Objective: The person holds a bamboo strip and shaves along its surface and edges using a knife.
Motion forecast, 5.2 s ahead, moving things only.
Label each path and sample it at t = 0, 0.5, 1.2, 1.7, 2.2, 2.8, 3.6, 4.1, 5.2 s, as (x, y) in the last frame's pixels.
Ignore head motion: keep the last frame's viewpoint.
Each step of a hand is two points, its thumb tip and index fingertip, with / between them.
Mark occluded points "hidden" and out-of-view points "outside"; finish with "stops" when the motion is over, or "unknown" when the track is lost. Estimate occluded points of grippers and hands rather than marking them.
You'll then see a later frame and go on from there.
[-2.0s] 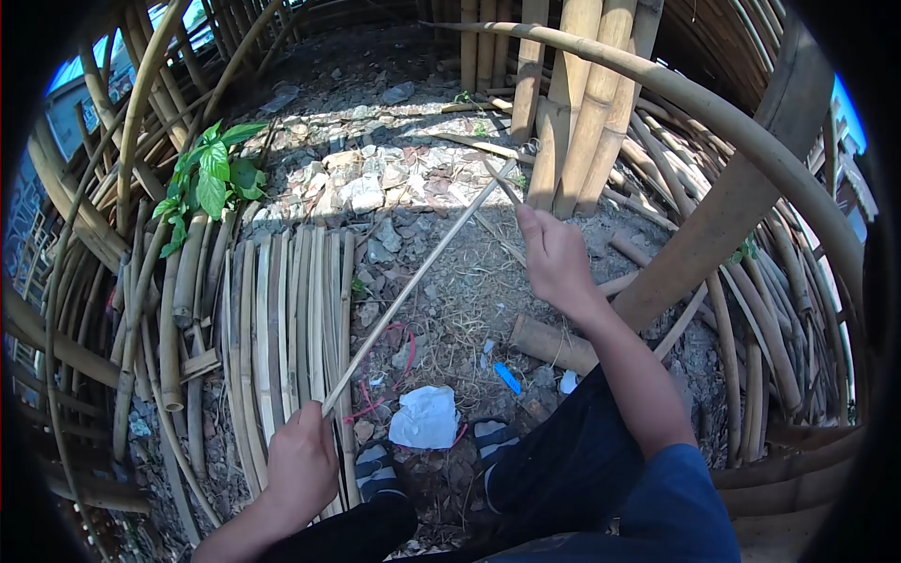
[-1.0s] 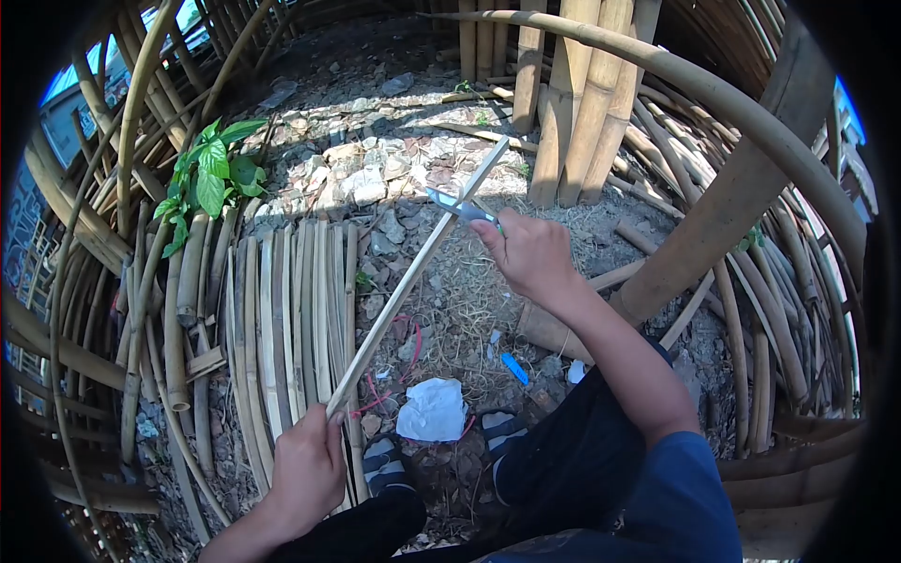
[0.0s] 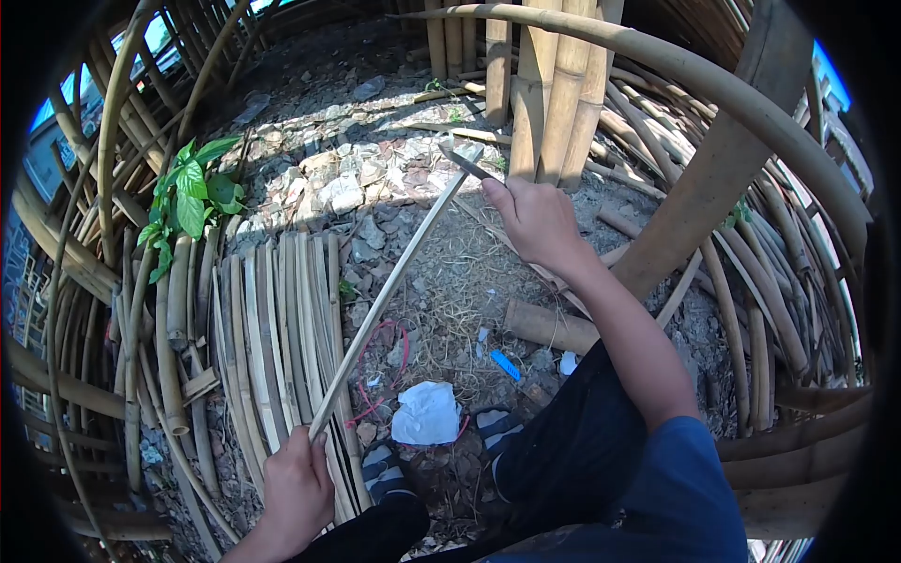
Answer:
flat pale bamboo strip: (380, 304) (376, 303) (378, 306) (378, 307) (372, 312) (389, 313) (382, 325) (371, 314) (374, 309)
green-handled knife: (474, 170) (520, 146) (508, 155) (483, 173) (513, 156) (380, 333) (461, 198) (530, 145) (349, 383)
left hand: (321, 442)/(313, 452) (317, 436)/(307, 448) (319, 438)/(311, 448) (324, 439)/(317, 455) (316, 442)/(316, 462) (331, 434)/(331, 459) (329, 441)/(329, 469) (316, 437)/(319, 462) (329, 413)/(336, 434)
right hand: (490, 180)/(513, 209) (534, 163)/(543, 198) (521, 169)/(531, 204) (495, 191)/(509, 220) (526, 168)/(540, 201) (393, 348)/(432, 342) (471, 212)/(503, 224) (543, 159)/(548, 195) (357, 401)/(401, 393)

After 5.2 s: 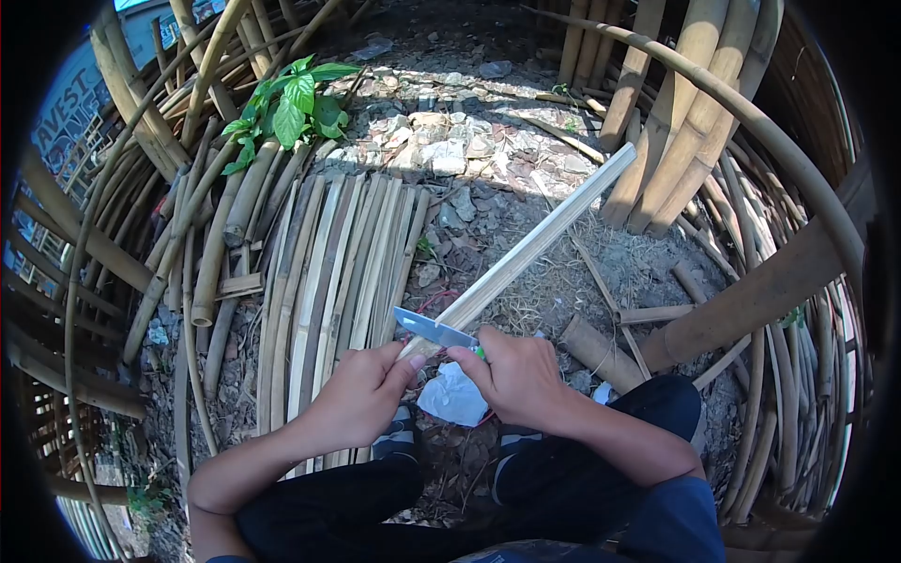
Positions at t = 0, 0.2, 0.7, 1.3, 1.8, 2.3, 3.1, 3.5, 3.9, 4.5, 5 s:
flat pale bamboo strip: (500, 273) (499, 274) (477, 264) (489, 270) (475, 268) (478, 282) (486, 276) (487, 286) (489, 280) (487, 288) (489, 280)
green-handled knife: (446, 335) (450, 333) (518, 263) (453, 330) (512, 268) (610, 193) (569, 222) (602, 197) (574, 227) (535, 266) (465, 333)
left hand: (417, 358)/(408, 381) (417, 358)/(405, 383) (401, 354)/(391, 384) (397, 363)/(388, 393) (391, 360)/(384, 392) (390, 372)/(382, 405) (391, 374)/(382, 407) (394, 379)/(383, 410) (391, 375)/(381, 407) (394, 375)/(387, 409) (397, 369)/(389, 406)
right hand: (451, 355)/(490, 362) (457, 351)/(495, 358) (522, 287)/(545, 312) (460, 352)/(490, 358) (521, 283)/(547, 302) (616, 212)/(619, 245) (575, 236)/(591, 265) (611, 211)/(619, 244) (606, 221)/(613, 254) (543, 283)/(566, 302) (472, 352)/(508, 359)

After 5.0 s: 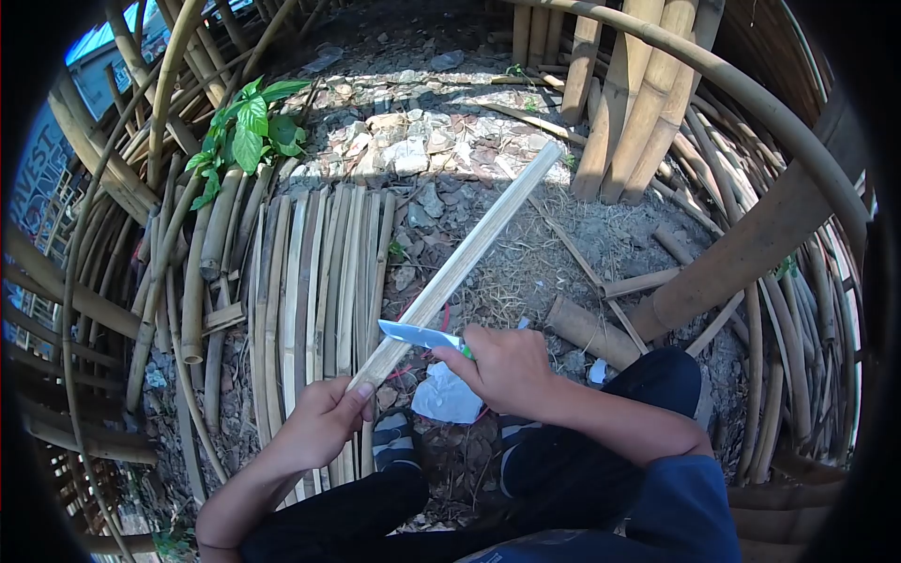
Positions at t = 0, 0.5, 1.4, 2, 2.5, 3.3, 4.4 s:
green-handled knife: (429, 338) (487, 263) (539, 201) (529, 223) (543, 202) (558, 201) (580, 218)
right hand: (438, 357)/(479, 357) (495, 282)/(522, 302) (547, 219)/(565, 247) (537, 235)/(555, 257) (555, 221)/(568, 247) (575, 200)/(591, 227) (572, 231)/(614, 243)

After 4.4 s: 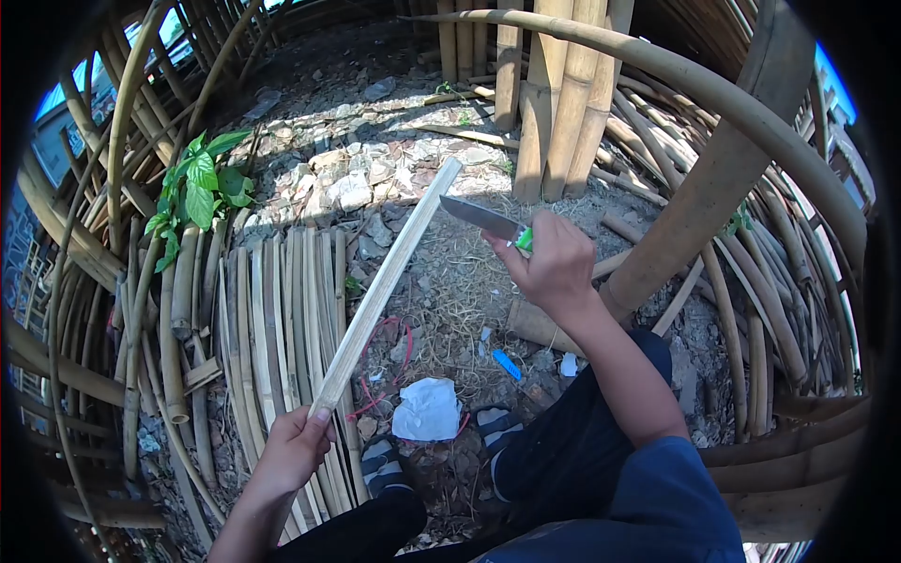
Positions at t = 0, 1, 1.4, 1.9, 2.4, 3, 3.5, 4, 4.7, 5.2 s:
flat pale bamboo strip: (376, 298) (381, 295) (390, 385) (258, 186) (385, 105) (317, 148) (273, 207) (335, 238) (279, 265) (273, 263)
green-handled knife: (496, 224) (489, 279) (451, 337) (477, 258) (505, 274) (316, 247) (297, 260) (416, 142) (280, 371) (285, 334)
left hand: (325, 409)/(334, 437) (339, 383)/(347, 411) (384, 390)/(358, 412) (341, 350)/(317, 344) (419, 174)/(438, 198) (274, 245)/(297, 286) (247, 323)/(272, 362) (268, 401)/(286, 434) (261, 368)/(270, 396) (249, 362)/(263, 409)
right hand: (489, 237)/(535, 240) (455, 304)/(473, 335) (456, 359)/(488, 326) (461, 319)/(504, 302) (440, 317)/(494, 316) (335, 269)/(372, 266) (304, 279)/(345, 261) (428, 154)/(457, 175) (298, 382)/(329, 366) (300, 346)/(331, 329)

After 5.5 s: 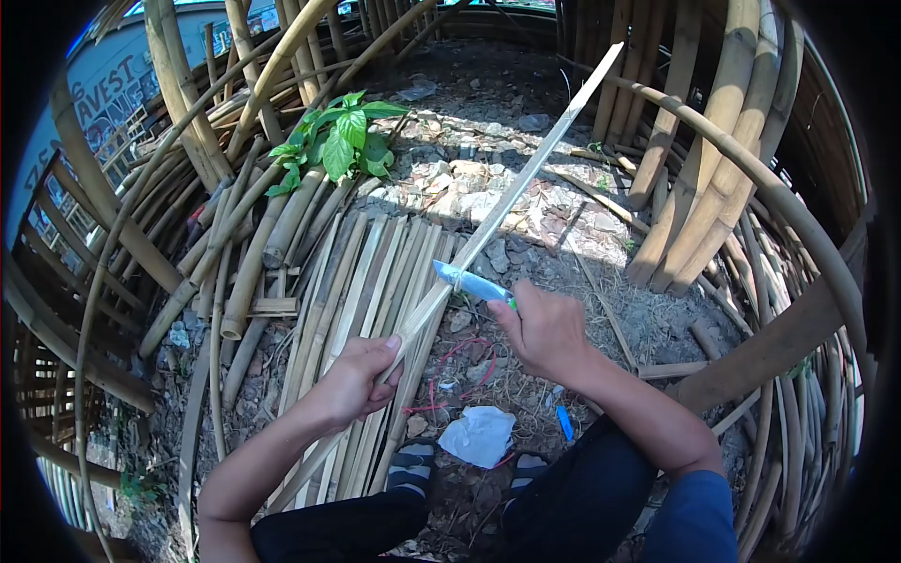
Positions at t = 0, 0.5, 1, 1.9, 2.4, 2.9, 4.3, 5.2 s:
flat pale bamboo strip: (469, 251) (477, 285) (487, 277) (527, 302) (518, 298) (543, 287) (539, 287) (535, 289)
green-handled knife: (483, 289) (519, 279) (488, 306) (598, 253) (673, 252) (466, 388) (470, 381) (610, 228)
left hand: (397, 336)/(388, 387) (391, 371)/(381, 411) (400, 367)/(390, 407) (395, 406)/(385, 444) (379, 408)/(374, 442) (427, 387)/(417, 412) (422, 389)/(412, 417) (403, 400)/(392, 432)
right hand: (491, 306)/(520, 309) (534, 297)/(554, 308) (498, 324)/(524, 327) (608, 268)/(619, 284) (681, 265)/(667, 290) (475, 406)/(505, 410) (475, 398)/(508, 395) (615, 244)/(622, 269)

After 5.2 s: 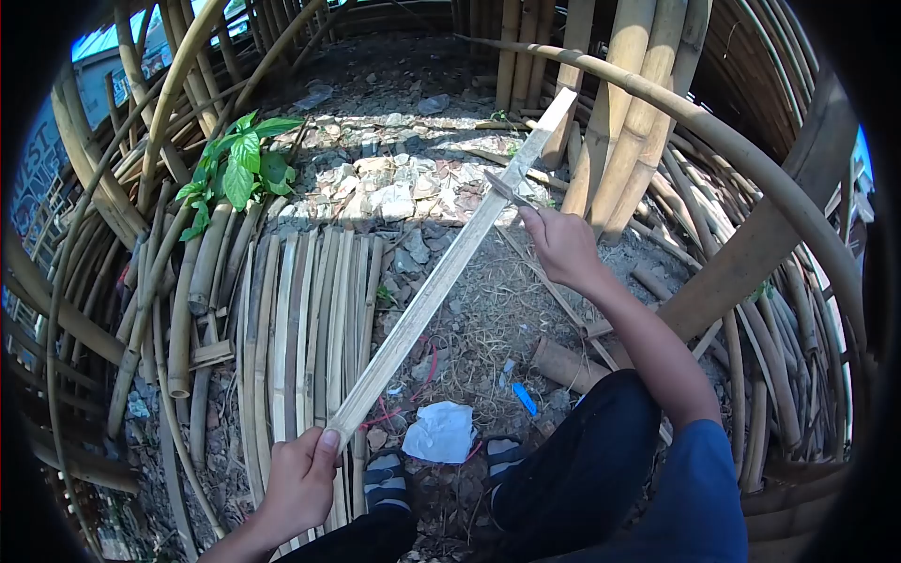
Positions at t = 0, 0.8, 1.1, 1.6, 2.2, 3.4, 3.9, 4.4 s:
flat pale bamboo strip: (439, 281) (454, 292) (452, 294) (450, 295) (440, 286) (448, 302) (459, 305) (450, 309)
green-handled knife: (512, 196) (519, 219) (531, 205) (522, 220) (541, 204) (386, 417) (380, 430) (414, 378)
left hand: (330, 431)/(332, 464) (337, 435)/(341, 472) (335, 432)/(340, 469) (339, 435)/(346, 469) (335, 425)/(342, 465) (356, 424)/(358, 467) stops
right hand: (521, 211)/(536, 236) (527, 233)/(544, 254) (540, 212)/(555, 233) (530, 230)/(548, 247) (554, 223)/(553, 255) (397, 433)/(431, 429) (392, 446)/(427, 446) (422, 398)/(452, 405)

